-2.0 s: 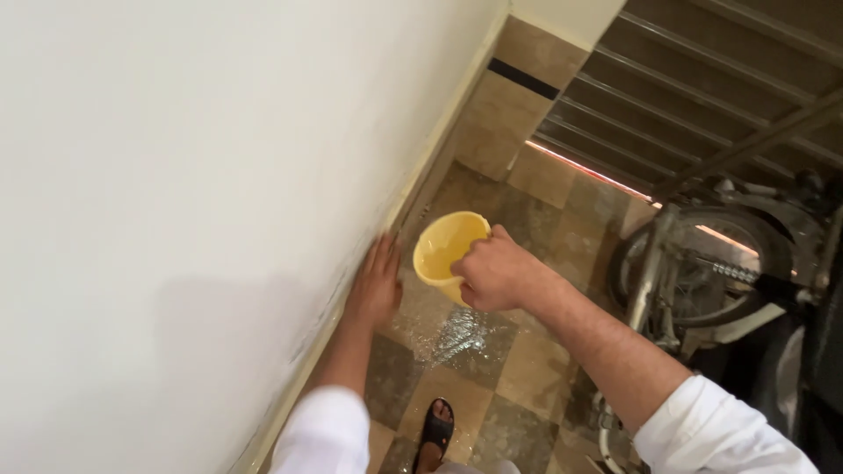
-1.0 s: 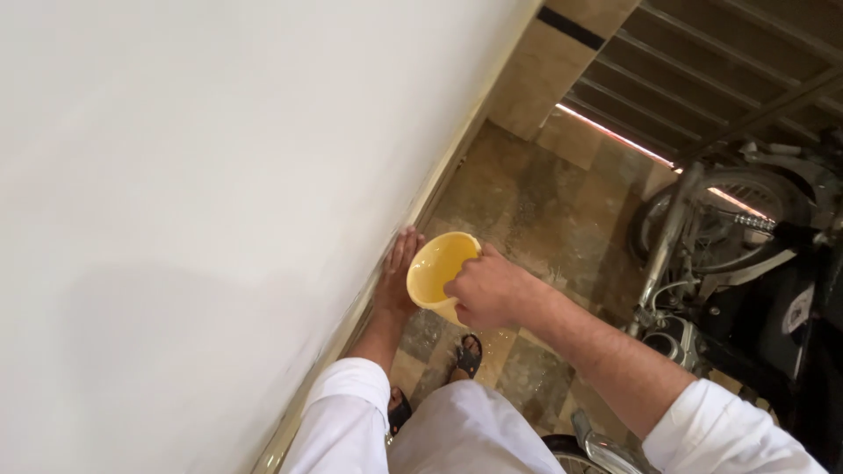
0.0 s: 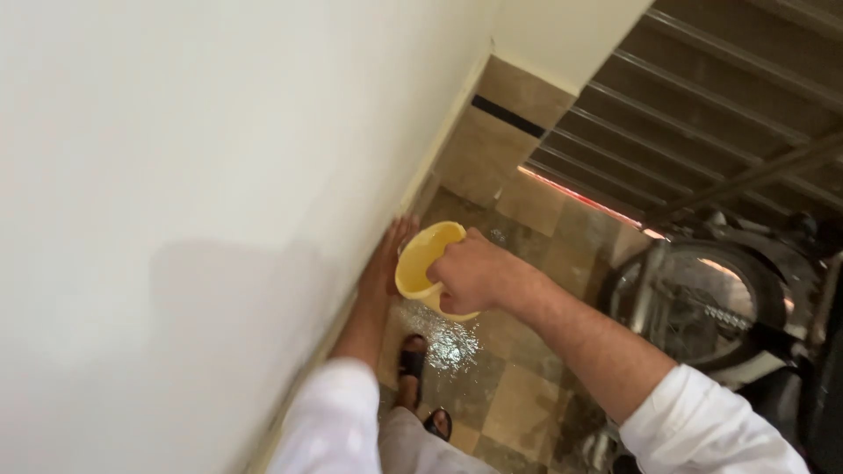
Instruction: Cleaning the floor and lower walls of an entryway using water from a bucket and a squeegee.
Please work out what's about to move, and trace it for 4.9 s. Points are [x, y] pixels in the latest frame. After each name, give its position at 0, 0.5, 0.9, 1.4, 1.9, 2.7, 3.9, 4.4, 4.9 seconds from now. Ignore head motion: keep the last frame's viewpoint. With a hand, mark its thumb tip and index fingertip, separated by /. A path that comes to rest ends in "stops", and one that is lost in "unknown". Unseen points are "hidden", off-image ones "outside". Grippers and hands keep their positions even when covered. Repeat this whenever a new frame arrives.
yellow plastic mug: [429, 265] [456, 165] [471, 135] [488, 79] [520, 190] [585, 455] outside outside outside
left hand: [408, 236]/[411, 211] [454, 186]/[454, 158] [457, 175]/[456, 144] [482, 169]/[483, 131] [431, 238]/[427, 192] outside outside outside outside
right hand: [447, 300]/[441, 284] [471, 198]/[463, 189] [488, 166]/[482, 160] [501, 118]/[496, 103] [535, 229]/[530, 214] outside/[595, 461] outside outside outside

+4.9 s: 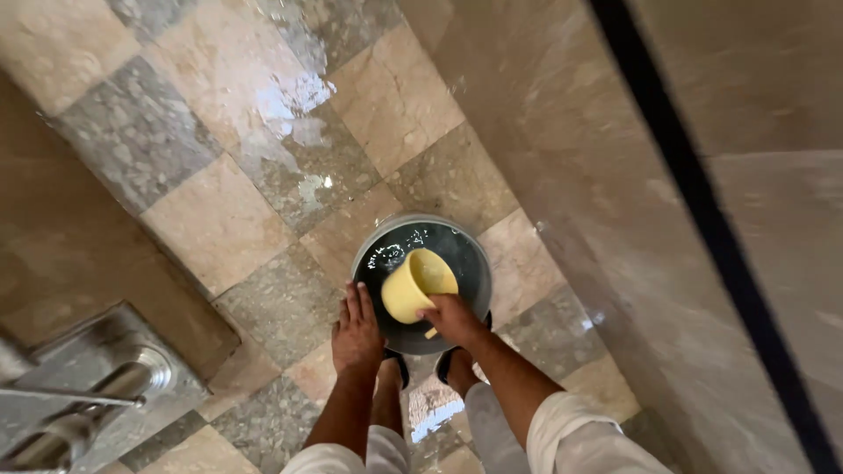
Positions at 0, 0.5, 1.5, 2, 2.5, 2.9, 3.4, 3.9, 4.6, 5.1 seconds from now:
yellow plastic mug: [418, 286] [439, 263] outside outside outside outside outside outside outside outside
left hand: [376, 328]/[359, 286] [385, 318]/[361, 267] outside/[716, 472] outside outside outside outside outside outside outside
right hand: [418, 311]/[416, 304] [434, 278]/[428, 287] outside outside outside outside outside outside outside outside

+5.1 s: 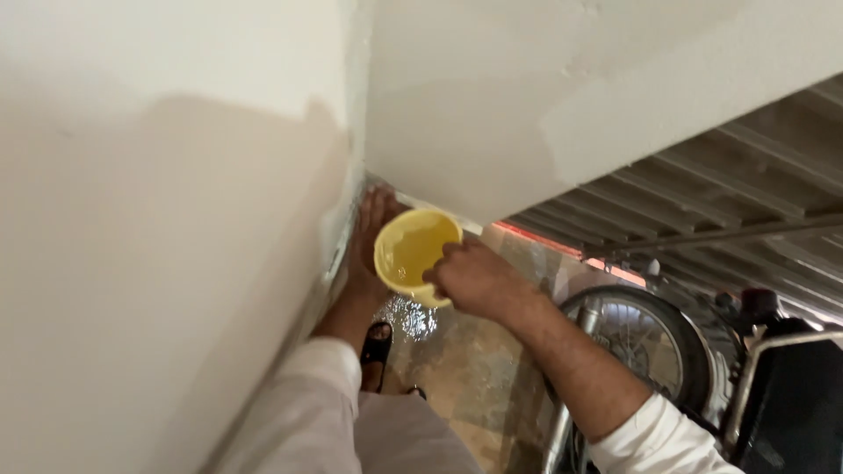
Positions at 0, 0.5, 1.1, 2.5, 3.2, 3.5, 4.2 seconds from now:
yellow plastic mug: [418, 254] [487, 275] [518, 353] [355, 449] [333, 472] [365, 434] outside
left hand: [402, 239]/[405, 203] [423, 247]/[444, 216] [438, 318]/[457, 285] outside outside outside outside
right hand: [443, 295]/[432, 283] [501, 317]/[493, 300] [522, 406]/[522, 394] outside/[353, 464] [334, 468]/[341, 451] [369, 435]/[375, 418] outside

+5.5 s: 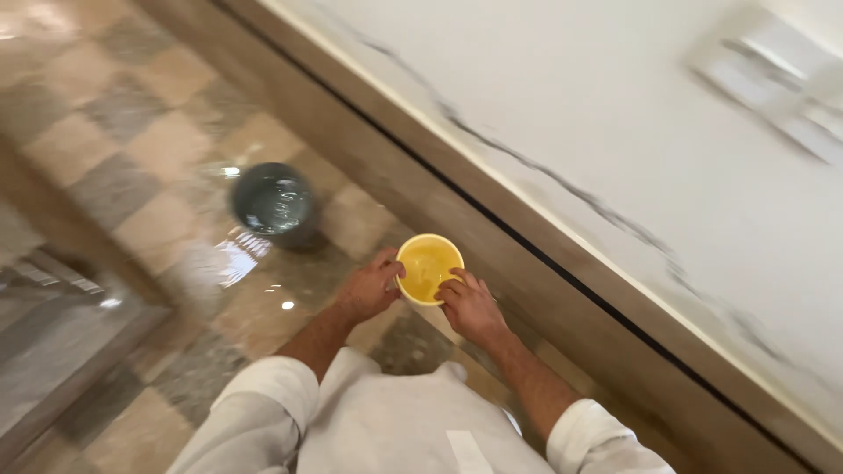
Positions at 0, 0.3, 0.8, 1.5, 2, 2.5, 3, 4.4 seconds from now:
yellow plastic mug: [429, 269] [310, 229] [259, 184] [268, 211] [273, 204] [268, 172] [314, 162] [524, 430]
left hand: [399, 297]/[400, 277] [290, 258]/[287, 240] [242, 204]/[234, 179] [259, 209]/[252, 200] [263, 206]/[258, 198] [249, 169]/[253, 154] [300, 149]/[314, 140] [550, 418]/[552, 425]
right hand: [445, 310]/[437, 301] [334, 256]/[334, 238] [288, 197]/[280, 188] [272, 218]/[279, 220] [289, 219]/[288, 220] [289, 189]/[282, 183] [304, 191]/[323, 177] [489, 425]/[498, 429]

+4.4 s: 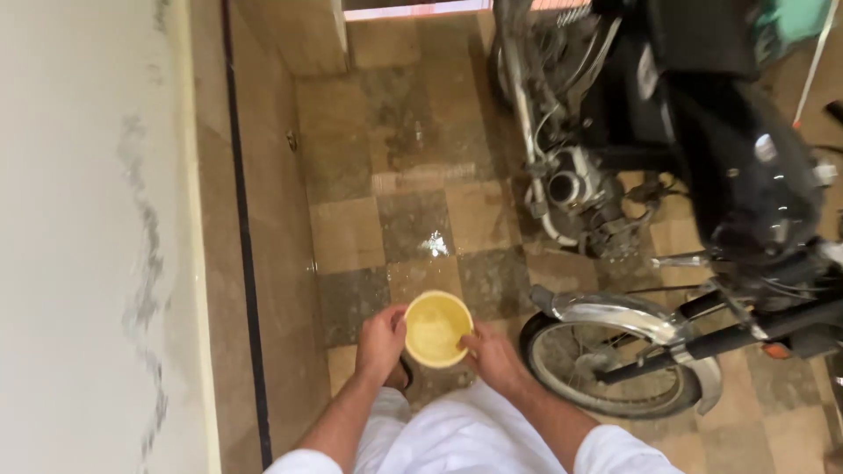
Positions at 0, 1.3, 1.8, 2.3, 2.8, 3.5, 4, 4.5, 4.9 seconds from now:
yellow plastic mug: [437, 329] [417, 178] [412, 202] [389, 145] [353, 119] [341, 318] outside outside outside
left hand: [403, 319]/[405, 306] [405, 190]/[406, 183] [395, 174]/[394, 165] [361, 189]/[362, 180] [341, 132]/[337, 126] [326, 346]/[306, 336] outside outside outside
right hand: [465, 364]/[461, 354] [415, 194]/[423, 189] [410, 199]/[424, 192] [386, 145]/[405, 144] [366, 129]/[371, 112] [383, 311]/[364, 306] outside outside outside

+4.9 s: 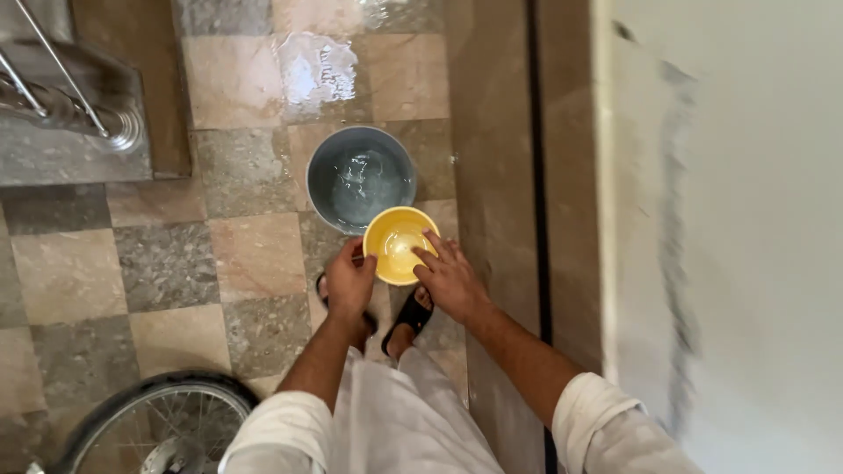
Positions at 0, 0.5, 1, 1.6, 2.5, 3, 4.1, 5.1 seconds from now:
yellow plastic mug: [400, 245] [370, 188] [372, 199] [380, 185] [365, 184] [222, 252] outside outside
left hand: [372, 255]/[367, 240] [348, 226]/[321, 187] [355, 235]/[335, 194] [357, 235]/[336, 193] [321, 192]/[328, 189] [184, 299]/[148, 266] outside outside
right hand: [425, 287]/[424, 274] [385, 206]/[381, 204] [384, 210]/[378, 211] [385, 210]/[390, 206] [389, 205]/[383, 203] [287, 253]/[281, 253] outside outside

